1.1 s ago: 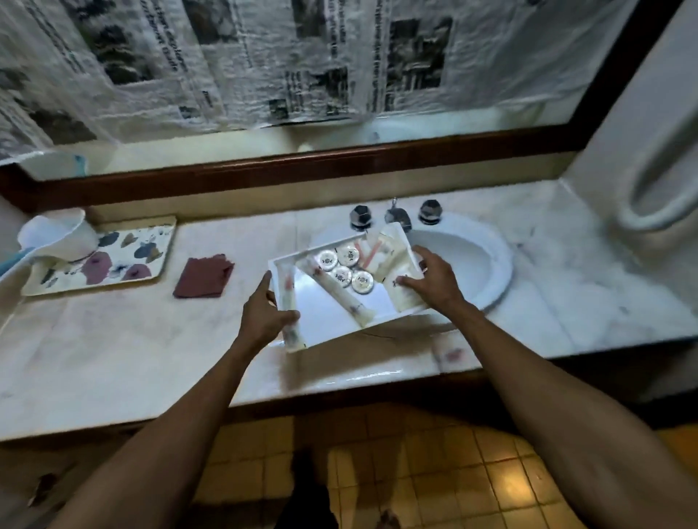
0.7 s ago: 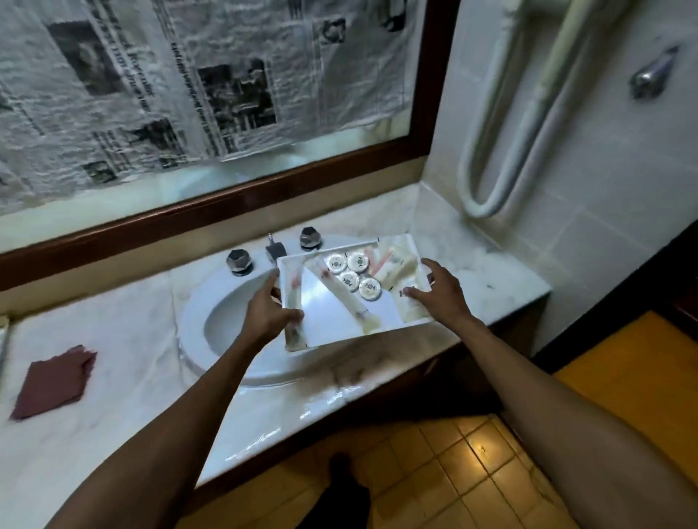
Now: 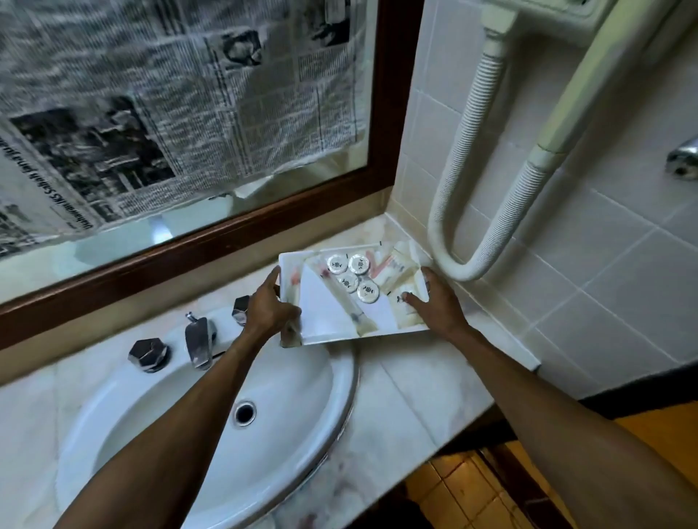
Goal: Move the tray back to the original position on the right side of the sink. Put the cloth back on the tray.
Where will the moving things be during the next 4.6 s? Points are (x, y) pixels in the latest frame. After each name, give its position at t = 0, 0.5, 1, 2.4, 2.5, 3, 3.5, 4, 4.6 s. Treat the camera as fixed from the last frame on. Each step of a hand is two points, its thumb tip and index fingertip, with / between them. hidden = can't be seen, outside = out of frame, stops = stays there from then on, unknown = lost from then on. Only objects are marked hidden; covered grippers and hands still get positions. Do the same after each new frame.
white rectangular tray with toiletries: (352, 292) (354, 256) (356, 247) (351, 253) (351, 253) hidden hidden hidden hidden
left hand: (297, 313)/(277, 268) (313, 284)/(292, 256) (324, 275)/(300, 255) (103, 393)/(105, 382) (39, 450)/(44, 434) outside outside outside outside
right hand: (401, 296)/(423, 272) (385, 289)/(405, 235) (388, 276)/(403, 229) (181, 327)/(179, 322) (133, 365)/(129, 358) outside outside outside outside

